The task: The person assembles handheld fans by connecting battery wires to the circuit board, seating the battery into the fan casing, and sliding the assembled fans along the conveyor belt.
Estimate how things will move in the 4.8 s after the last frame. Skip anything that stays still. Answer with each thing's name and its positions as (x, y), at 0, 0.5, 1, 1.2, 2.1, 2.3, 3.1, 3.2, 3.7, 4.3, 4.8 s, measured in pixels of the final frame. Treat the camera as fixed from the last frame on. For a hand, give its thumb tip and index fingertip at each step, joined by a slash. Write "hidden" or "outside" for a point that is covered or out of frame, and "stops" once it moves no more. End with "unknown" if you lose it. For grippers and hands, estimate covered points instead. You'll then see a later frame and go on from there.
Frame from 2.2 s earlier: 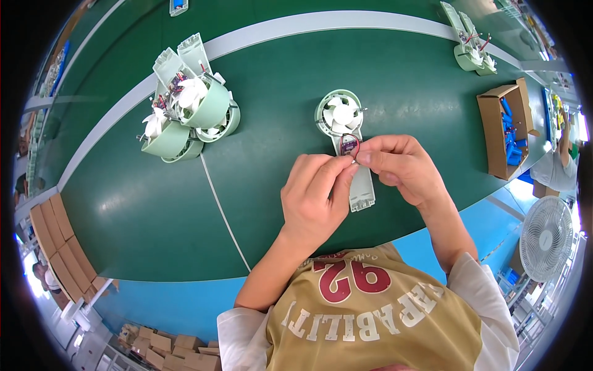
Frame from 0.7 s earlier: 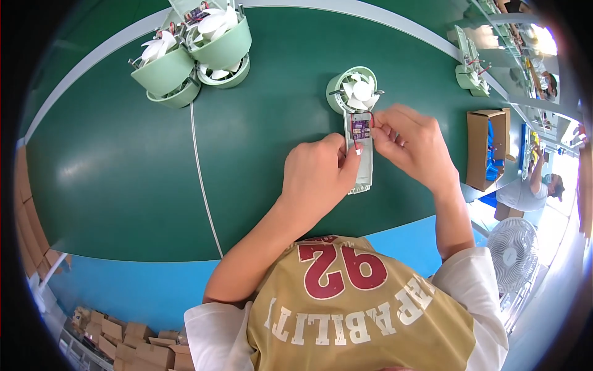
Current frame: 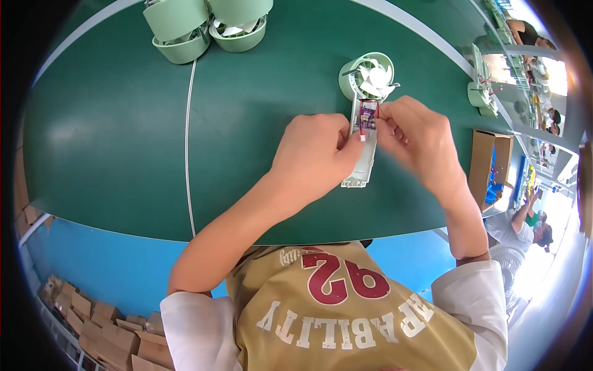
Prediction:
mint green handheld fan: (367, 105) (366, 105) (366, 105) (366, 105) (364, 101) (367, 102) (371, 103) (371, 105) (379, 110) (344, 102) (374, 103)
left hand: (362, 136)/(344, 148) (348, 158)/(328, 128) (350, 148)/(353, 140) (355, 150)/(357, 139) (347, 159)/(338, 158) (348, 156)/(339, 158) (353, 156)/(340, 164) (353, 158)/(344, 161) (359, 164)/(349, 163) (332, 155)/(323, 149) (368, 190)/(377, 176)
right hand: (385, 125)/(384, 115) (379, 142)/(372, 140) (361, 139)/(356, 148) (364, 139)/(359, 148) (371, 125)/(367, 122) (370, 118)/(369, 112) (378, 119)/(381, 115) (377, 120)/(381, 118) (372, 135)/(379, 133) (483, 147)/(488, 137) (483, 167)/(468, 160)

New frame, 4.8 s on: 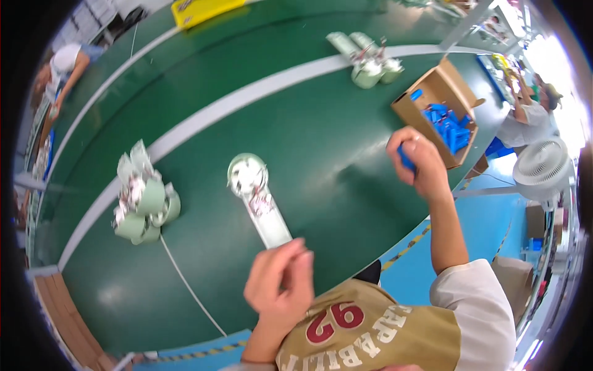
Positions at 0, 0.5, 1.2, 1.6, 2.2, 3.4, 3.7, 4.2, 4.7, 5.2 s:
mint green handheld fan: (258, 197) (258, 197) (258, 197) (258, 197) (258, 197) (261, 195) (263, 199) (273, 212) stops
blue battery with wires: (407, 158) (380, 188) (337, 234) (328, 229) (327, 228) (305, 196) (319, 203) (327, 222) (305, 241) (303, 237)
left hand: (296, 253)/(291, 242) (320, 244)/(314, 239) (304, 247)/(298, 243) (306, 248)/(298, 242) (301, 245)/(291, 238) (281, 216)/(280, 230) (287, 223)/(288, 236) (292, 242)/(295, 236) (295, 245)/(295, 240) (297, 245)/(296, 242)
right hand: (406, 141)/(392, 147) (331, 237)/(322, 231) (324, 240)/(314, 237) (316, 243)/(315, 241) (313, 241)/(311, 236) (293, 196)/(286, 195) (310, 221)/(290, 202) (340, 230)/(333, 214) (318, 254)/(312, 235) (314, 250)/(312, 233)

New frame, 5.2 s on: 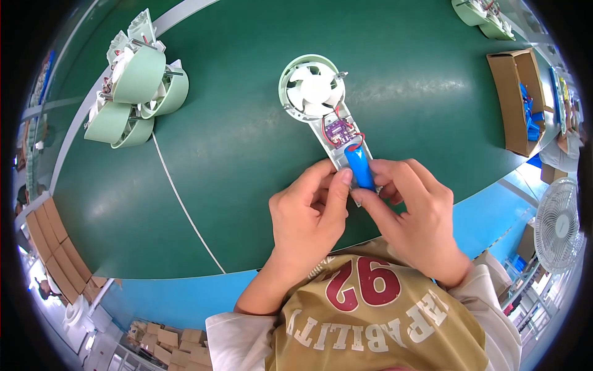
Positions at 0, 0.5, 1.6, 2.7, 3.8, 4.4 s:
mint green handheld fan: (330, 121) (331, 118) (330, 120) (330, 123) (332, 114) (325, 97)
blue battery with wires: (359, 167) (352, 164) (364, 190) (367, 177) (378, 159) (373, 152)
left hand: (346, 174)/(342, 168) (347, 173)/(344, 168) (326, 129)/(323, 134) (323, 134)/(313, 137) (330, 154)/(316, 138) (298, 123)/(285, 96)
right hand: (369, 188)/(375, 165) (363, 180)/(371, 162) (341, 151)/(341, 145) (360, 144)/(351, 141) (318, 95)/(328, 78) (326, 108)/(327, 80)

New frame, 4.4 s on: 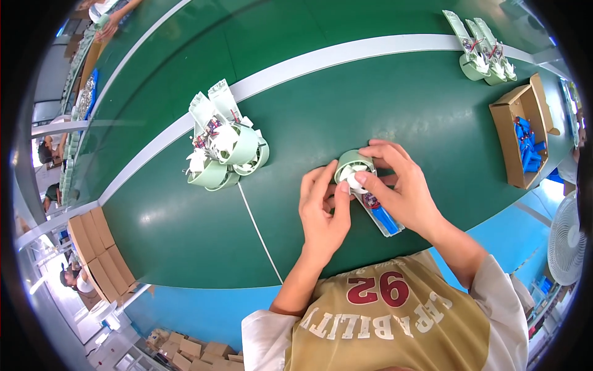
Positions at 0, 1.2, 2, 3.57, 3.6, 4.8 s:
mint green handheld fan: (365, 189) outside (221, 29) stops
blue battery with wires: (385, 219) outside (228, 36) stops
mint green handheld fan with white tag: (229, 139) (229, 139) (287, 166) (379, 221) (381, 221) (382, 202)
mint green handheld fan: (257, 159) (257, 159) (306, 142) (329, 135) stops
left hand: (345, 182)/(336, 162) (238, 174)/(209, 176) (316, 180)/(263, 167) (357, 228)/(361, 185) (360, 226)/(364, 184) (364, 222)/(356, 206)
right hand: (364, 174)/(365, 152) outside (313, 83)/(311, 74) (389, 228)/(379, 221) (390, 228)/(381, 221) (531, 136)/(529, 131)

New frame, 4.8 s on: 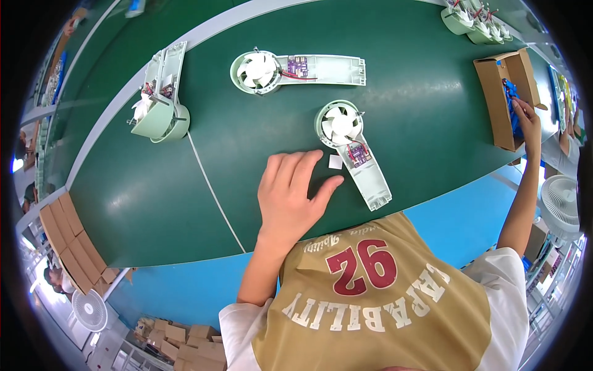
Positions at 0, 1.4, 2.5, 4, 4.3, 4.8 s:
blue battery with wires: hidden (549, 128) (397, 230) (402, 154) (399, 158) (393, 168)
left hand: (331, 175)/(320, 155) (329, 183)/(319, 169) (360, 244)/(354, 232) (357, 174)/(368, 116) (355, 171)/(369, 116) (354, 169)/(366, 117)
right hand: (513, 103)/(511, 98) (560, 138)/(561, 128) (381, 231)/(375, 232) (385, 152)/(382, 150) (384, 153)/(380, 154) (385, 160)/(373, 156)

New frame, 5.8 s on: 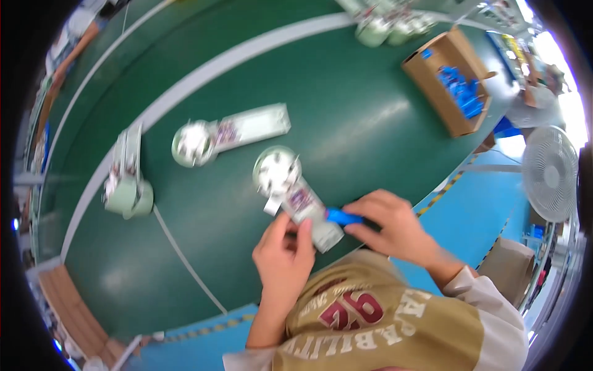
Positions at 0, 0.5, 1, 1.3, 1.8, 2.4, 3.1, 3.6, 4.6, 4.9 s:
mint green handheld fan with white tag: (293, 192) (297, 188) (305, 187) (303, 187) (307, 206) (306, 208) (305, 204) (312, 197) stops
blue battery with wires: (344, 217) (336, 220) (333, 218) (330, 216) (338, 235) (334, 239) (329, 244) (331, 231) (329, 238) (333, 239)
left hand: (307, 224)/(297, 211) (316, 224)/(306, 206) (321, 224)/(310, 208) (322, 223)/(312, 210) (330, 232)/(327, 223) (319, 231)/(301, 223) (298, 219)/(287, 211) (291, 217)/(267, 196) (288, 202)/(298, 164) (292, 215)/(282, 198)
right hand: (354, 233)/(349, 213) (348, 238)/(344, 221) (342, 235)/(338, 211) (339, 230)/(340, 215) (345, 219)/(340, 199) (318, 218)/(322, 207) (313, 221)/(310, 214) (323, 207)/(327, 194) (327, 202)/(327, 203) (327, 208)/(322, 210)

